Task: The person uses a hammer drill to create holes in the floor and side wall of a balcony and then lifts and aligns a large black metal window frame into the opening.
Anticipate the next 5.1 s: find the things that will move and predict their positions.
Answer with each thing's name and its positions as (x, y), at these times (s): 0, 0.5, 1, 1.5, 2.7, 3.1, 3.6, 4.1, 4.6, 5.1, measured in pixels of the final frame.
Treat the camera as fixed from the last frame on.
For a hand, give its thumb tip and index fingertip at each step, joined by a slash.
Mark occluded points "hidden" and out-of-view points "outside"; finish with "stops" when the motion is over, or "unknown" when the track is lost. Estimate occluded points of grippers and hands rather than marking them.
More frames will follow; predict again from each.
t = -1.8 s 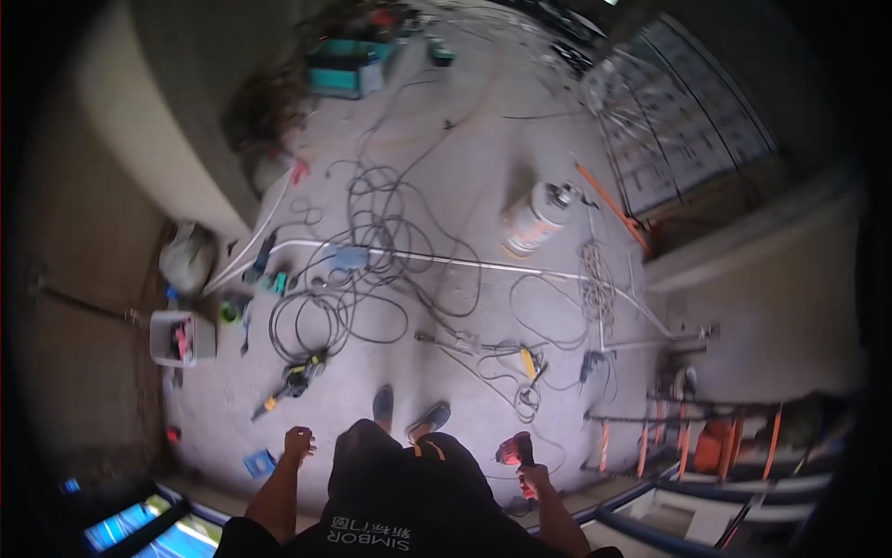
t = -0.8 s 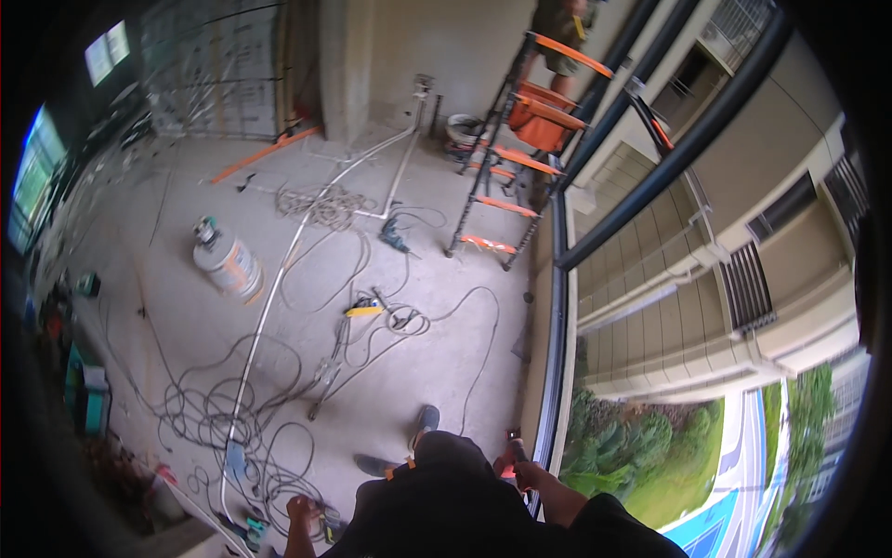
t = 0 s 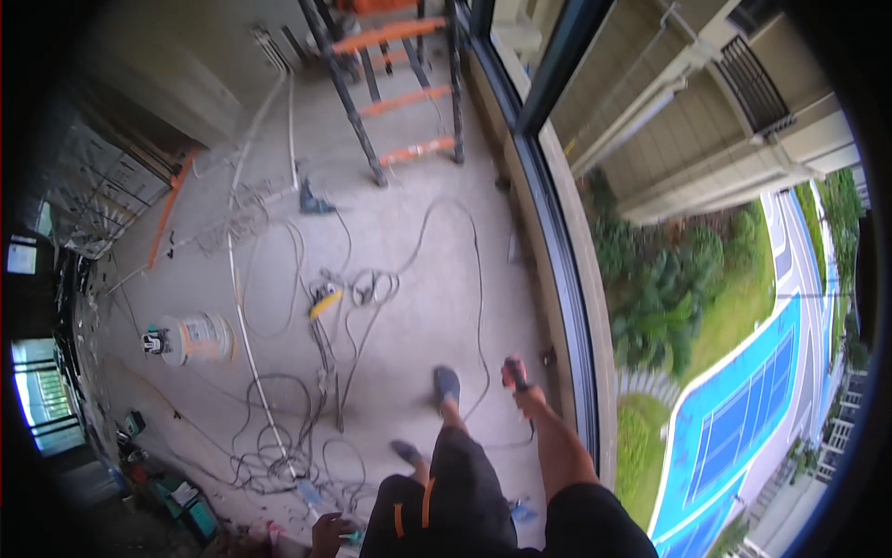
red corded hammer drill: (514, 374) (509, 331) (482, 314) (429, 320) (429, 320) (488, 387) hidden hidden hidden hidden
long screwdriver: hidden hidden hidden (357, 504) (343, 416) (267, 131) hidden hidden hidden hidden
left hand: (344, 513)/(347, 508) (350, 520)/(351, 519) (361, 529)/(362, 528) (363, 505)/(359, 505) (345, 429)/(344, 432) (254, 154)/(256, 171) unknown
right hand: (523, 393)/(526, 398) (522, 353)/(525, 360) (533, 315)/(534, 328) (537, 321)/(535, 325) (538, 341)/(540, 351) (553, 377)/(549, 387) (561, 382)/(552, 392) (572, 344)/(564, 351) (584, 332)/(577, 338) (593, 300)/(587, 304)

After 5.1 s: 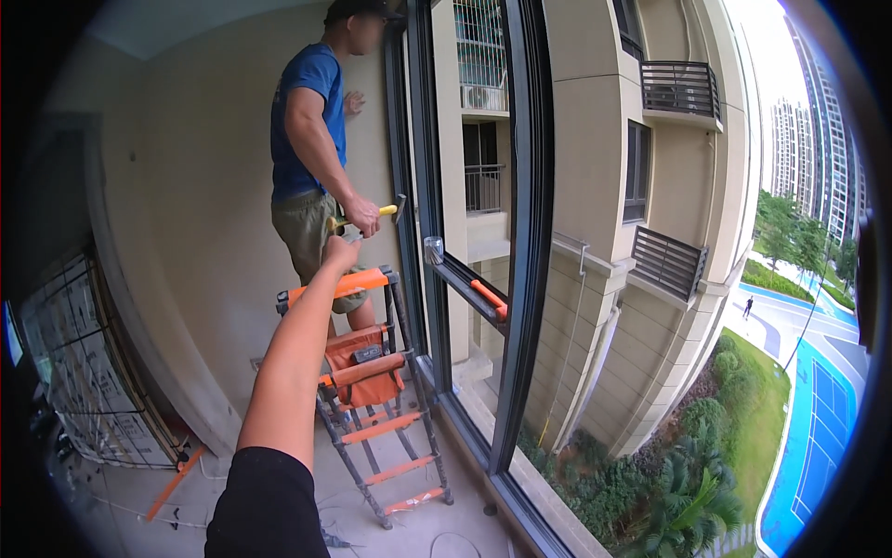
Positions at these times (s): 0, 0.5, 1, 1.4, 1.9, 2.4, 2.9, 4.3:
left hand: (355, 239)/(347, 247) (410, 337)/(405, 335) outside outside outside unknown

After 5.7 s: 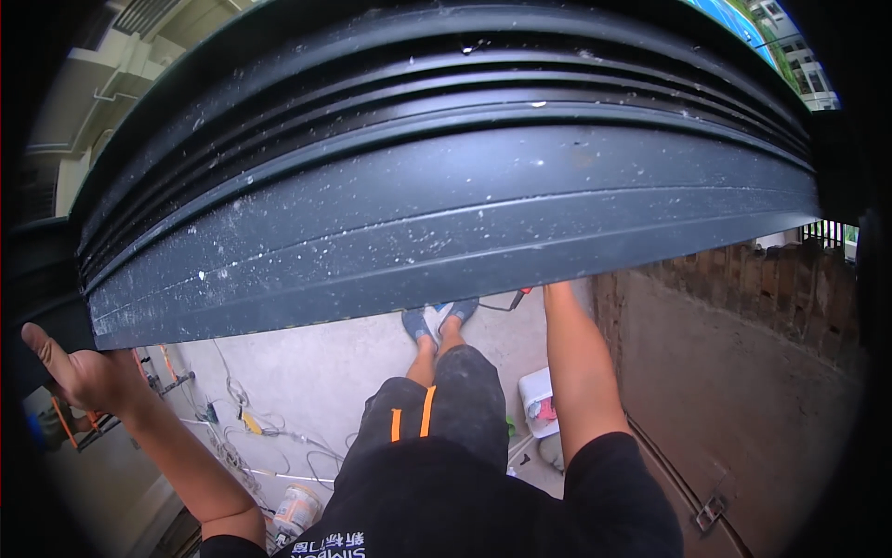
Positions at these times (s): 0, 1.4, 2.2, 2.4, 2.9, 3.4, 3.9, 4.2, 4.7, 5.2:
red corded hammer drill: (523, 293) (520, 304) (543, 255) (545, 258) (545, 250) (557, 253) (558, 248) (558, 255) (548, 279) (545, 276)
left hand: (88, 298)/(90, 362) (75, 309)/(37, 317) (86, 359)/(56, 380) (443, 346)/(440, 297) (513, 291)/(501, 275) (521, 280)/(513, 266) (522, 279)/(514, 263) (518, 284)/(510, 268) (502, 301)/(502, 287) (498, 291)/(498, 276)
right hand: (537, 236)/(534, 243) (527, 275)/(524, 278) (524, 272)/(521, 275) (525, 270)/(523, 274) (523, 261)/(523, 264) (536, 259)/(535, 260) (539, 254)/(538, 256) (536, 259)/(536, 263) (530, 285)/(528, 290) (526, 277)/(524, 281)

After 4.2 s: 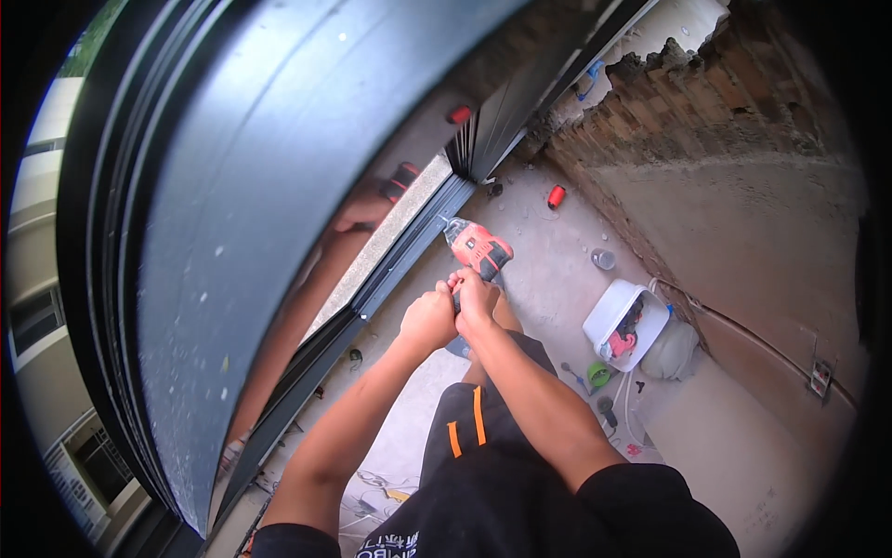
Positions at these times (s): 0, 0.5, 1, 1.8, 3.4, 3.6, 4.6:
red corded hammer drill: (477, 248) (489, 273) (487, 270) (485, 260) (483, 254) (480, 250) (475, 246)
left hand: (456, 307)/(441, 297) (458, 327)/(450, 315) (451, 319)/(443, 306) (449, 311)/(441, 297) (453, 295)/(447, 287) (451, 296)/(444, 286) (450, 296)/(440, 286)
right hand: (459, 270)/(460, 275) (475, 293)/(476, 298) (469, 286)/(470, 291) (465, 277)/(465, 281) (466, 267)/(469, 270) (464, 266)/(466, 269) (460, 264)/(461, 267)

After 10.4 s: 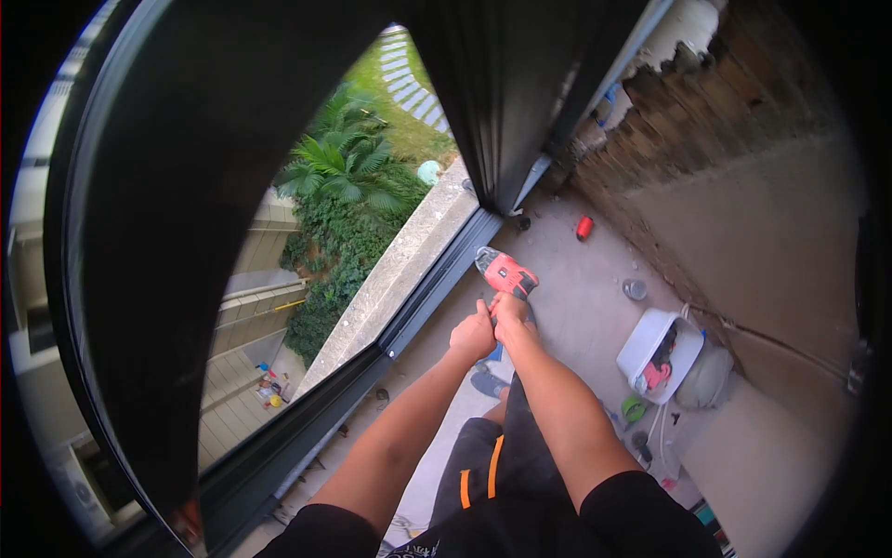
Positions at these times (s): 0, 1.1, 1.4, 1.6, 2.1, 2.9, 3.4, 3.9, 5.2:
red corded hammer drill: (507, 275) hidden hidden hidden hidden hidden hidden hidden (415, 400)
left hand: (493, 330)/(482, 310) (505, 330)/(492, 316) (504, 330)/(490, 317) (512, 330)/(498, 316) (508, 313)/(505, 311) (506, 322)/(500, 316) (511, 328)/(501, 318) (519, 355)/(506, 338) (417, 401)/(431, 389)
right hand: (497, 296)/(498, 299) (507, 290)/(509, 292) (505, 291)/(507, 291) (513, 292)/(514, 292) (515, 288)/(516, 289) (516, 295)/(517, 295) (527, 301)/(527, 301) (539, 317)/(538, 317) (456, 422)/(447, 411)

